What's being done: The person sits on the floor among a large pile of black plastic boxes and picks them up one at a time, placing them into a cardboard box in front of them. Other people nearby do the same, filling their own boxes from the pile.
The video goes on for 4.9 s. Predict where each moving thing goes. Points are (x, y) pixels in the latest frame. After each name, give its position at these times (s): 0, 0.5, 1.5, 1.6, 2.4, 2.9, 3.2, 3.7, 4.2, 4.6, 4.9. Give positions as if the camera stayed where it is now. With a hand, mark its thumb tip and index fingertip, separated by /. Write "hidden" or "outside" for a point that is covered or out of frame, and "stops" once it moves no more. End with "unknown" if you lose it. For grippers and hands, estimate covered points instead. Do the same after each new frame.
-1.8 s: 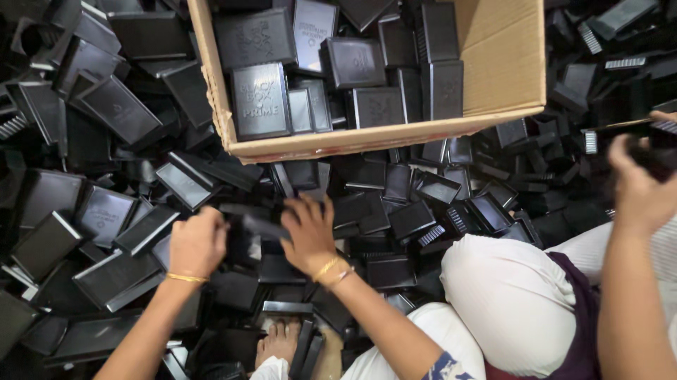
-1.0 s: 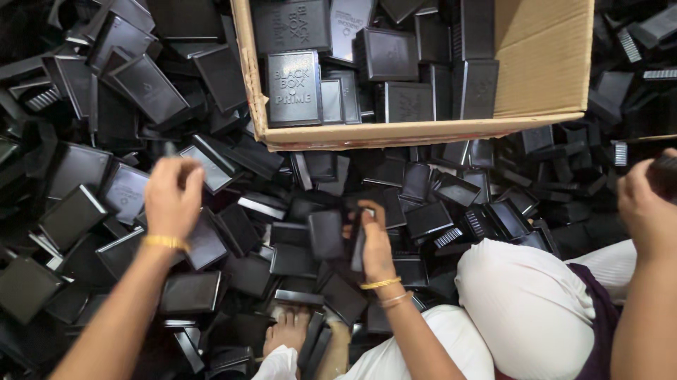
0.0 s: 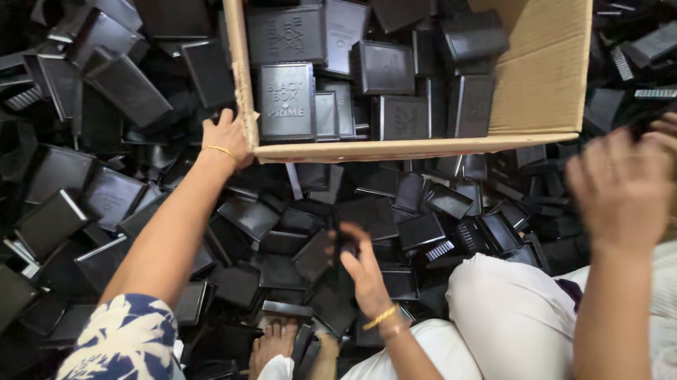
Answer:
open cardboard box: (410, 76) (414, 50) (401, 95) stops
black plastic box: (338, 241) (346, 128) (334, 268) (339, 270) (342, 68) hidden hidden hidden hidden hidden hidden
black plastic box lid: hidden (245, 127) (323, 270) (328, 274) (334, 70) hidden hidden hidden hidden hidden hidden
black plastic box with ribbed edge: hidden hidden hidden hidden hidden (394, 227) (366, 263) (358, 255) (349, 258) stops
left hand: (249, 145)/(255, 120) (255, 158)/(255, 134) (332, 304)/(336, 261) (333, 304)/(341, 265) (274, 136)/(303, 92) (320, 271)/(337, 229) (316, 238)/(315, 208) (336, 279)/(338, 243) (330, 281)/(343, 242) (333, 264)/(329, 236) (339, 265)/(336, 242)
right hand: (342, 251)/(340, 222) (378, 84)/(347, 86) (352, 275)/(359, 221) (370, 269)/(376, 222) (390, 223)/(417, 186) (394, 249)/(405, 215) (358, 283)/(379, 233) (360, 287)/(384, 227) (363, 261)/(361, 247) (354, 269)/(360, 244) (354, 267)/(360, 252)

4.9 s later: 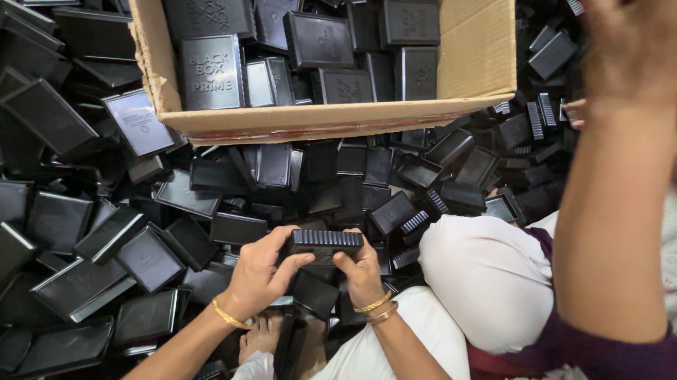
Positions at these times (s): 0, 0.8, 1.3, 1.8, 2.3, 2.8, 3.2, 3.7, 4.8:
black plastic box: hidden (354, 190) (310, 253) (314, 250) (314, 253) (339, 236) (337, 202) hidden hidden
left hand: (310, 253)/(303, 230) (292, 183)/(269, 145) (289, 270)/(302, 218) (320, 275)/(312, 204) (320, 283)/(316, 211) (308, 258)/(318, 223) (279, 207)/(306, 187) (283, 220)/(297, 195) (251, 215)/(243, 192)
right hand: (331, 252)/(336, 236) (333, 212)/(358, 201) (325, 280)/(341, 222) (323, 279)/(327, 228) (320, 282)/(327, 227) (365, 240)/(354, 213) (337, 244)/(357, 211) (325, 231)/(346, 195) (313, 240)/(324, 228)

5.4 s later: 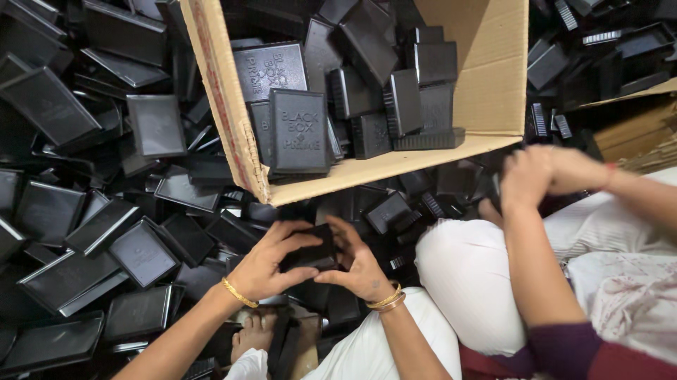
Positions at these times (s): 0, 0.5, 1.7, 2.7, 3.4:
open cardboard box: (362, 87) (362, 87) (375, 26) (368, 47) (368, 47)
black plastic box: hidden hidden hidden (196, 193) (292, 255)
left hand: (312, 276)/(315, 242) (310, 285)/(317, 242) (211, 143)/(206, 128) (215, 211)/(216, 195) (284, 288)/(284, 240)
right hand: (317, 282)/(326, 218) (325, 267)/(330, 226) outside (263, 155)/(286, 120) (309, 275)/(317, 217)

